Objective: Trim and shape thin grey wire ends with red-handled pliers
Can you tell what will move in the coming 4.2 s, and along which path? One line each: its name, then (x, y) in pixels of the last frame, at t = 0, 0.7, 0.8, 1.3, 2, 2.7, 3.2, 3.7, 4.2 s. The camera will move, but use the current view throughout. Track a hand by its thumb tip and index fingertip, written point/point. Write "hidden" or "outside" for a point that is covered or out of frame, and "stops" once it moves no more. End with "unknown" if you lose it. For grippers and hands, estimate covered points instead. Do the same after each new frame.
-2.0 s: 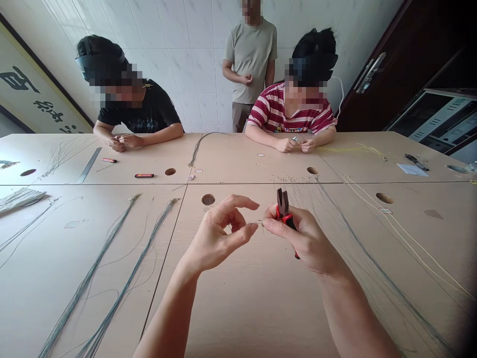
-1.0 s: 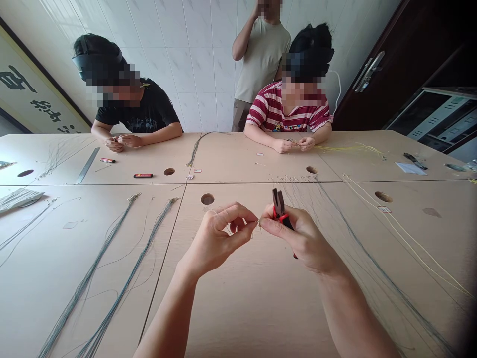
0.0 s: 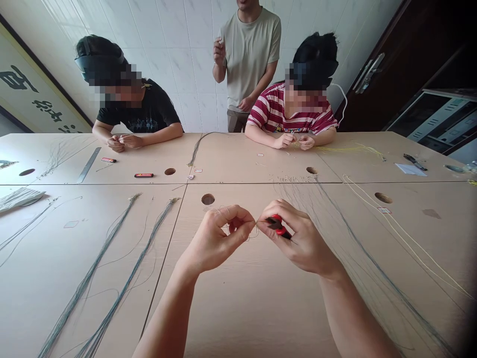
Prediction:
red-handled pliers: (277, 226) (282, 218) (282, 218) (282, 218) (280, 220) (282, 216) (274, 222) (284, 217) (285, 214)
thin grey wire: (254, 227) (256, 228) (256, 228) (253, 229) (248, 232) (248, 232) (248, 230) (247, 231) (261, 220)
left hand: (251, 223)/(252, 231) (259, 226)/(256, 225) (256, 224)/(256, 226) (258, 225)/(255, 225) (250, 215)/(249, 223) (248, 220)/(249, 227) (248, 220)/(249, 229) (243, 207)/(247, 206) (261, 220)/(260, 227)
right hand: (263, 225)/(267, 232) (262, 218)/(268, 229) (262, 217)/(268, 229) (261, 217)/(268, 229) (255, 225)/(265, 226) (261, 215)/(263, 220) (256, 221)/(265, 230) (264, 216)/(272, 228) (266, 215)/(272, 228)

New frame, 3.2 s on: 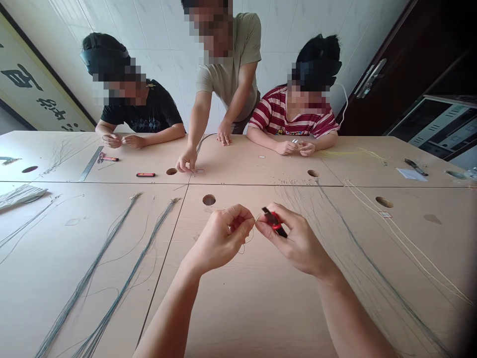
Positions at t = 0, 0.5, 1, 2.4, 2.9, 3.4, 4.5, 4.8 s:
red-handled pliers: (276, 224) (286, 218) (287, 216) (304, 207) (303, 212) (313, 213) (289, 218) (282, 223)
thin grey wire: (250, 231) (249, 232) (263, 221) (241, 213) (273, 212) (265, 222) (233, 200) (234, 211)
left hand: (251, 221)/(251, 230) (246, 208)/(250, 207) (263, 221)/(262, 228) (202, 217)/(191, 247) (275, 222)/(277, 207) (245, 239)/(245, 233) (172, 171)/(182, 161) (177, 169)/(194, 152)
right hand: (258, 222)/(267, 231) (266, 218)/(274, 229) (268, 217)/(273, 230) (284, 205)/(291, 220) (282, 210)/(289, 224) (289, 212)/(294, 226) (267, 218)/(276, 231) (262, 224)/(271, 236)

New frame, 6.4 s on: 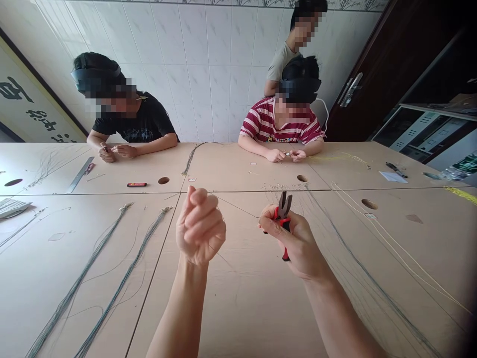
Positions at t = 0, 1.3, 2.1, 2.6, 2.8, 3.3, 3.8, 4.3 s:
red-handled pliers: (283, 220) (275, 220) (272, 221) (272, 221) (270, 218) (272, 222) (261, 231) (261, 232)
thin grey wire: (227, 203) (251, 221) (248, 220) (248, 220) (246, 219) (233, 218) (235, 227) (235, 230)
left hand: (192, 188)/(208, 210) (246, 221)/(246, 228) (243, 220)/(242, 226) (245, 220)/(241, 226) (241, 218)/(238, 224) (230, 216)/(225, 225) (232, 225)/(228, 231) (230, 229)/(229, 235)
right hand: (262, 217)/(268, 232) (255, 218)/(261, 232) (251, 219)/(258, 232) (251, 218)/(259, 232) (254, 215)/(260, 228) (263, 222)/(272, 231) (256, 231)/(264, 239) (257, 231)/(264, 240)

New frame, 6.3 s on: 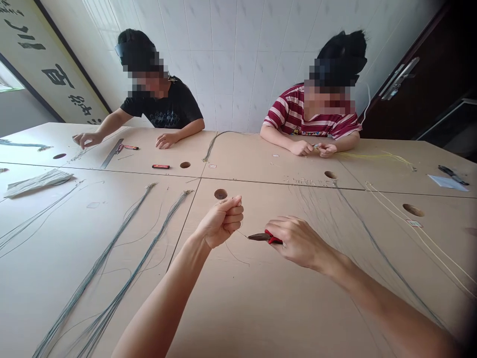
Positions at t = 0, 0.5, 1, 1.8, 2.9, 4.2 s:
red-handled pliers: (269, 237) (264, 242) (269, 224) (263, 220) (263, 223) (278, 215)
thin grey wire: (231, 237) (229, 245) (226, 225) (236, 223) (243, 233) (247, 236)
left hand: (244, 197)/(231, 207) (244, 205)/(230, 212) (218, 200)/(208, 211) (237, 222)/(234, 229) (244, 227)/(237, 237) (234, 240)/(240, 235)
right hand: (272, 236)/(275, 244) (269, 239)/(271, 247) (273, 225)/(275, 231) (266, 219)/(266, 226) (247, 225)/(251, 234) (260, 217)/(265, 224)

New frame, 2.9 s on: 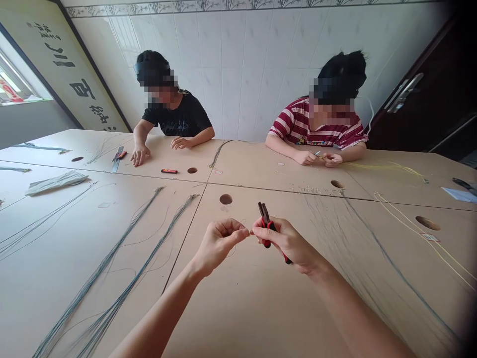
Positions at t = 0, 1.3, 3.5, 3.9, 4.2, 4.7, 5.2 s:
red-handled pliers: (268, 226) (284, 219) (286, 219) (279, 227) (278, 226) (284, 237) (302, 228)
thin grey wire: (248, 235) (252, 238) (257, 305) (265, 304) (267, 303) (260, 303) (258, 296)
left hand: (249, 229)/(242, 239) (239, 243)/(245, 238) unknown
right hand: (253, 227)/(256, 237) (266, 220)/(271, 227) (268, 221)/(275, 229) (262, 236)/(269, 245) (262, 231)/(264, 239) (267, 232)/(257, 224) (279, 230)/(285, 241)

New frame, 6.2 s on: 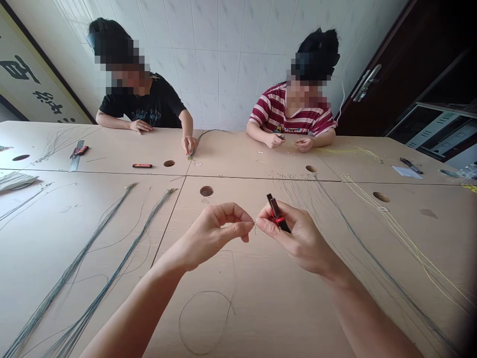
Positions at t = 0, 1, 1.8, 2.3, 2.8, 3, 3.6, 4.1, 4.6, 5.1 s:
red-handled pliers: (279, 218) (278, 218) (277, 218) (271, 224) (280, 220) (279, 221) (279, 223) (278, 224) (276, 226) (267, 237)
left hand: (255, 222)/(252, 229) (254, 222)/(252, 228) (246, 219)/(249, 226) (247, 219)/(247, 228) (249, 221)/(252, 220) (247, 219)/(251, 225) (246, 221)/(250, 223) (248, 224)/(249, 229) (248, 221)/(247, 231) (245, 218)/(242, 231)

